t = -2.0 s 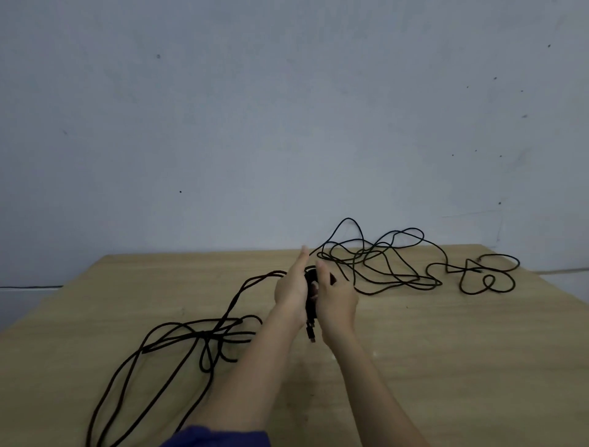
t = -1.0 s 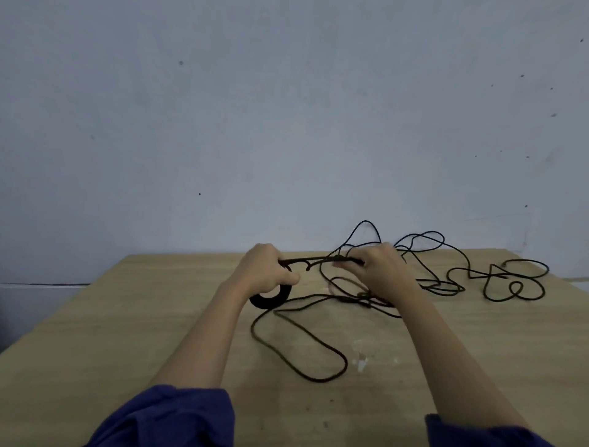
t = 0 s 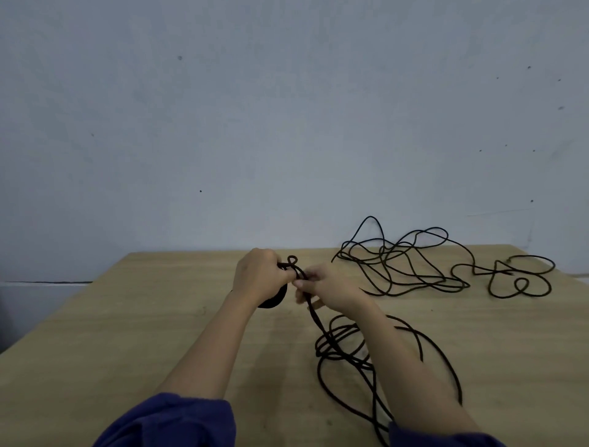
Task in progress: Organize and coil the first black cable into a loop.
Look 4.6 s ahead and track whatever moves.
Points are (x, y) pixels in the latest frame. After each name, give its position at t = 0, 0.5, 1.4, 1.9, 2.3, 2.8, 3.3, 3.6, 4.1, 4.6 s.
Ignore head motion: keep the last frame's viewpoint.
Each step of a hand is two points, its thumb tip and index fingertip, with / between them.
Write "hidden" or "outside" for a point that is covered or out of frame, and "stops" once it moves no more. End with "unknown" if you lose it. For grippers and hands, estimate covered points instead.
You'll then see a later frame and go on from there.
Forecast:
long black cable: (277, 296) (256, 288) (268, 263) (306, 249) (310, 249) (392, 221) (368, 272) (355, 263) (330, 284) (318, 286)
left hand: (290, 269)/(274, 277) (271, 266)/(256, 273) (253, 238)/(245, 252) (279, 229)/(295, 242) (273, 226)/(271, 227) (314, 296)/(305, 308) (295, 262)/(300, 289) (326, 282)/(344, 285) (321, 279)/(338, 283) (324, 245)/(338, 268)
right hand: (294, 283)/(293, 288) (376, 251)/(360, 250) (306, 308)/(322, 321) (289, 228)/(289, 248) (295, 231)/(316, 250) (419, 201)/(401, 217) (397, 255)/(376, 270) (386, 247)/(364, 263) (365, 259)/(341, 280) (347, 260)/(334, 275)

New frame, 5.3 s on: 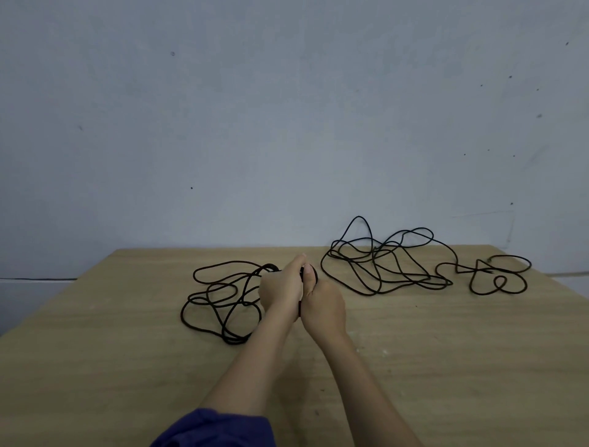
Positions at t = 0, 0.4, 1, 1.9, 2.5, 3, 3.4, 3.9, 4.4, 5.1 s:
long black cable: (302, 277) (290, 328) (256, 312) (266, 253) (291, 240) (305, 241) (317, 232) (363, 228) (366, 285) (372, 283)
left hand: (307, 257)/(303, 279) (315, 308)/(300, 304) (270, 289)/(256, 291) (260, 226)/(249, 241) (262, 214)/(286, 236) (281, 217)/(267, 223) (289, 265)/(353, 313) (223, 231)/(230, 225) (219, 268)/(222, 273) (247, 290)/(253, 294)
right hand: (308, 263)/(303, 297) (322, 291)/(286, 267) (353, 268)/(348, 267) (302, 309)/(309, 276) (273, 234)/(288, 250) (292, 237)/(309, 257) (331, 207)/(327, 226) (383, 202)/(373, 221) (389, 267)/(381, 283) (391, 266)/(388, 282)

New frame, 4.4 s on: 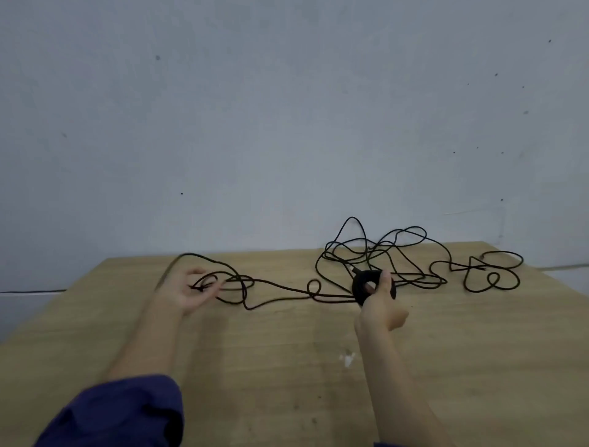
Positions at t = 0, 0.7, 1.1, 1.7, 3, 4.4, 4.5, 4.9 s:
long black cable: (360, 288) (366, 285) (340, 280) (319, 289) (275, 346) (236, 312) (236, 303) (241, 262)
left hand: (211, 276)/(214, 280) (240, 296)/(247, 301) (308, 299)/(334, 355) (306, 298)/(315, 294) (299, 320)/(287, 317) (262, 292)/(241, 294) (261, 278)/(243, 285) (225, 233)/(228, 249)
right hand: (383, 268)/(376, 285) (385, 267)/(382, 284) (361, 261)/(354, 279) (336, 265)/(329, 283) (274, 305)/(279, 308) (284, 283)/(280, 288) (286, 277)/(284, 279) (284, 302)/(281, 294)

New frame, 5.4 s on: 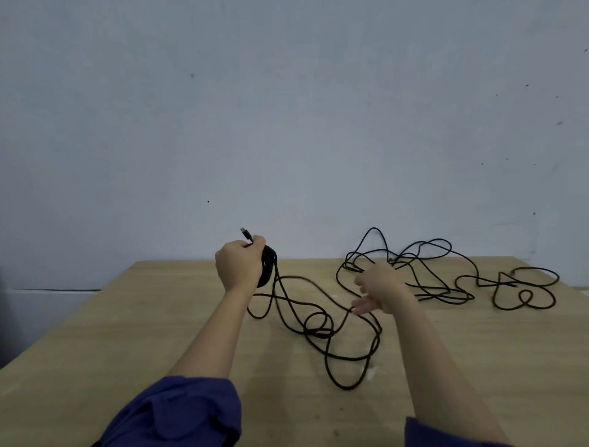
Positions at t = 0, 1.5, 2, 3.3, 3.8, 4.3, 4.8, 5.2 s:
long black cable: (267, 266) (405, 261) (357, 279) (399, 299) (424, 312) (428, 317) (422, 320) (418, 321)
left hand: (254, 236)/(251, 261) (203, 308)/(206, 306) (329, 289)/(333, 322) (224, 266)/(224, 276) (210, 285)/(215, 283) (227, 286)/(221, 295) (278, 326)/(285, 319) (269, 296)/(273, 303)
right hand: (355, 283)/(353, 281) (417, 245)/(418, 258) (369, 265)/(370, 272) (416, 287)/(420, 300) (442, 300)/(449, 320) (444, 303)/(448, 321) (437, 305)/(443, 324) (433, 304)/(436, 325)

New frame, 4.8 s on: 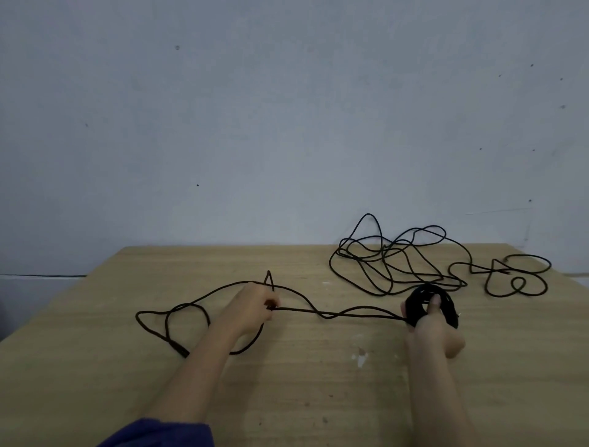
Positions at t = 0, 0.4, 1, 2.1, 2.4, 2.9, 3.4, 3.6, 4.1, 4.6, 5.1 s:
long black cable: (415, 308) (411, 308) (381, 297) (332, 299) (304, 332) (260, 321) (251, 303) (247, 292) (232, 264) (269, 296) (262, 306)
left hand: (268, 313)/(276, 306) (260, 283)/(263, 290) (317, 280)/(323, 318) (341, 275)/(334, 295) (319, 297)/(302, 304) (286, 304)/(270, 298) (270, 275)/(255, 277) (263, 262)/(251, 266) (232, 237)/(221, 250) (282, 265)/(268, 273) (293, 285)/(270, 285)
right hand: (431, 293)/(436, 312) (427, 292)/(429, 312) (395, 281)/(396, 293) (327, 300)/(329, 308) (309, 336)/(323, 335) (344, 278)/(335, 274) (343, 303)/(339, 282) (335, 286)/(339, 267) (378, 277)/(389, 290) (305, 277)/(301, 244) (297, 266)/(295, 269)

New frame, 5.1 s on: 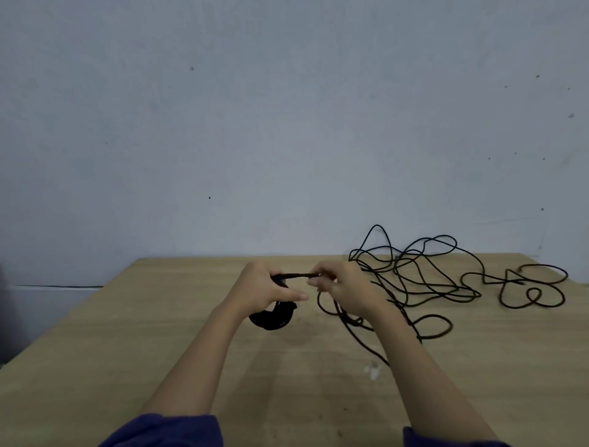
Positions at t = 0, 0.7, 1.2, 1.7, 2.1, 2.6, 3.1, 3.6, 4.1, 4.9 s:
long black cable: (274, 317) (290, 293) (296, 307) (316, 261) (367, 253) (367, 265) (368, 267) (361, 253) (413, 259) (384, 277)
left hand: (305, 296)/(283, 296) (294, 263)/(290, 276) (266, 236)/(280, 249) (302, 256)/(298, 263) (323, 308)/(320, 315) (317, 292)/(323, 301) (309, 284)/(319, 321) (317, 274)/(336, 290) (233, 271)/(233, 258) (324, 330)/(314, 345)
right hand: (309, 277)/(307, 281) (301, 271)/(307, 258) (277, 273)/(286, 279) (325, 241)/(329, 252) (382, 234)/(377, 244) (382, 245)/(376, 256) (385, 249)/(376, 257) (379, 235)/(370, 244) (431, 237)/(426, 250) (404, 261)/(397, 274)

